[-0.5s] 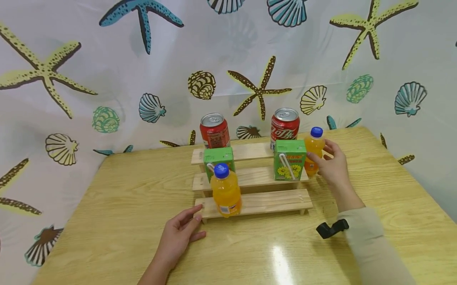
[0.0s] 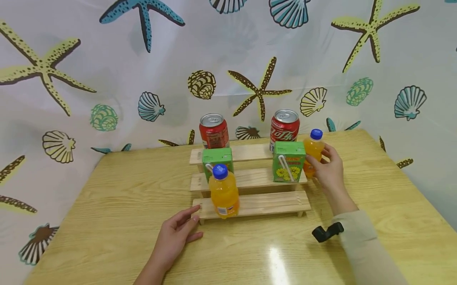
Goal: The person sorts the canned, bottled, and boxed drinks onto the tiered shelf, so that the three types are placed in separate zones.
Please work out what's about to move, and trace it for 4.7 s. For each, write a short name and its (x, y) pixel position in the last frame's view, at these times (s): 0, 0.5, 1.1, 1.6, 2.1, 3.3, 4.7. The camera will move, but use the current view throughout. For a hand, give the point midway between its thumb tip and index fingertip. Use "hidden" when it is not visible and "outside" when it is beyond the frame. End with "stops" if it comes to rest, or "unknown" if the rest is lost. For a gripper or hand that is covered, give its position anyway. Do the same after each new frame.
orange soda bottle with blue cap: (313, 153) (316, 152) (320, 147) (323, 145) (328, 141) (337, 140) (309, 165)
right hand: (293, 147) (297, 145) (300, 141) (304, 138) (307, 135) (316, 133) (291, 159)

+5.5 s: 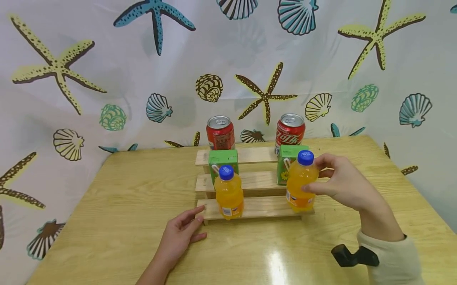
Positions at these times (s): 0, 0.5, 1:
orange soda bottle with blue cap: (302, 183) (296, 187) (295, 188)

